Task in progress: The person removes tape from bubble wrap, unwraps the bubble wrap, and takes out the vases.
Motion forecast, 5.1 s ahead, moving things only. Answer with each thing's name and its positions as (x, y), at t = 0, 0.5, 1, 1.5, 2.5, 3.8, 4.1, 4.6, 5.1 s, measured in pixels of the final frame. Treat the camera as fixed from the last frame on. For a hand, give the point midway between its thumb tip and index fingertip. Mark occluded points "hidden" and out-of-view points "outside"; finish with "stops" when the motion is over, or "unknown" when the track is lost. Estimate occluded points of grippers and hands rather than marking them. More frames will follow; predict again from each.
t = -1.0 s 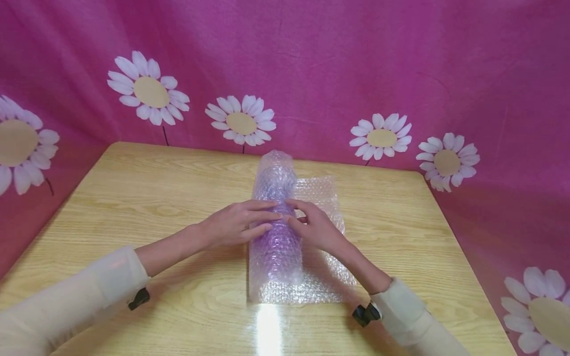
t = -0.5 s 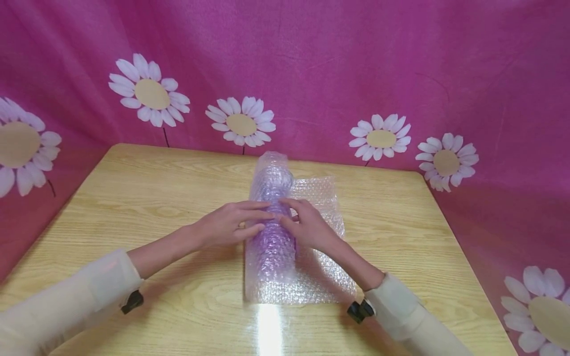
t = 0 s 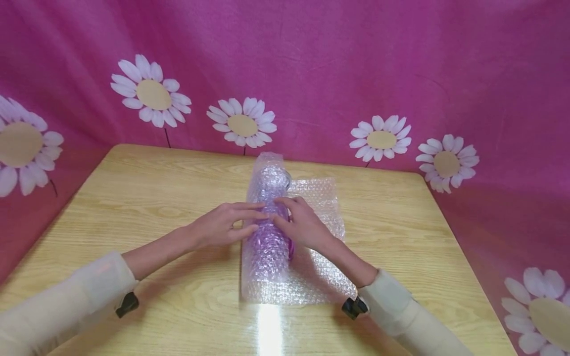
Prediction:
purple glass vase: (272, 223) (267, 224) (262, 223) (260, 224) (252, 223) stops
left hand: (268, 221) (260, 220) (253, 221) (248, 221) (237, 223) stops
right hand: (277, 207) (267, 206) (261, 206) (255, 205) (244, 208) (279, 213) (288, 217) (297, 229) (300, 232)

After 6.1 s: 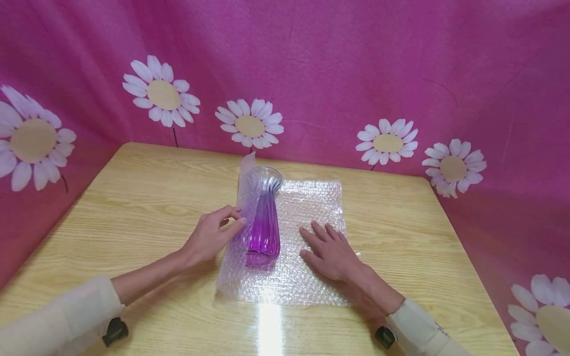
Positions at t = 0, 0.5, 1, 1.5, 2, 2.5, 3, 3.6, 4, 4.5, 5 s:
left hand: (249, 221) (255, 209) (254, 208) (248, 206) (239, 206) (232, 208) (228, 210) (223, 212) (219, 214) (214, 215) (211, 217)

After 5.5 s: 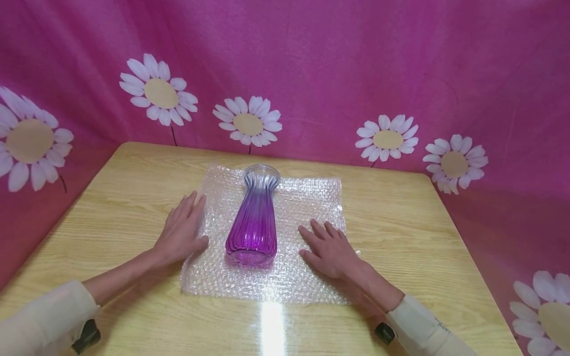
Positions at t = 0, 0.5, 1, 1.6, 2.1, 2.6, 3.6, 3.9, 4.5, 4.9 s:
left hand: (211, 216) (219, 217) (226, 216) (240, 213) (242, 207) (247, 200) (261, 196) (261, 197) (267, 194) (267, 197)

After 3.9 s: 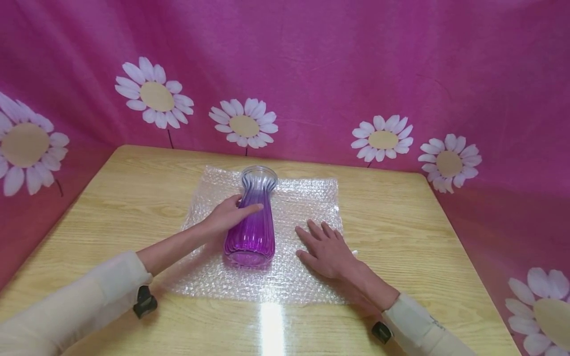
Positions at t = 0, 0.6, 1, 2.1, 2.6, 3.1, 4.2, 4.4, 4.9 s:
purple glass vase: (252, 221) (251, 221) (251, 220) (250, 220) (252, 220) (248, 224) (245, 230) (244, 228) (240, 219)
left hand: (258, 198) (263, 195) (264, 199) (264, 204) (268, 204) (260, 205) (254, 209) (254, 207) (252, 202)

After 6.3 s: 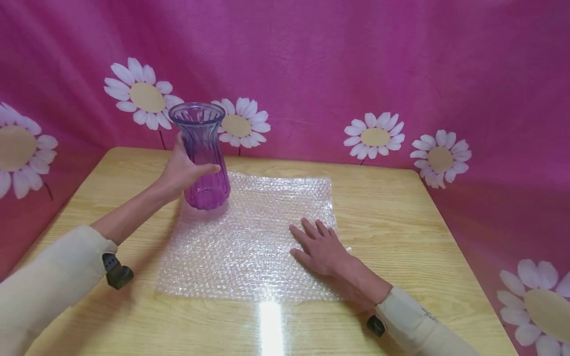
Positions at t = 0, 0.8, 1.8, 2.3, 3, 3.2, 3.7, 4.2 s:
purple glass vase: (203, 159) (192, 145) (177, 138) (171, 137) (165, 140) (164, 141) (159, 143) (160, 144)
left hand: (212, 150) (201, 138) (183, 130) (176, 130) (169, 133) stops

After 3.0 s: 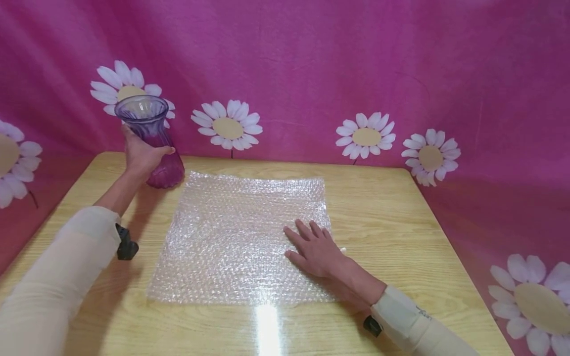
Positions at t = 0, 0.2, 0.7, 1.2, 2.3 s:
left hand: (159, 136) (159, 137) (157, 138) (155, 139) (152, 149)

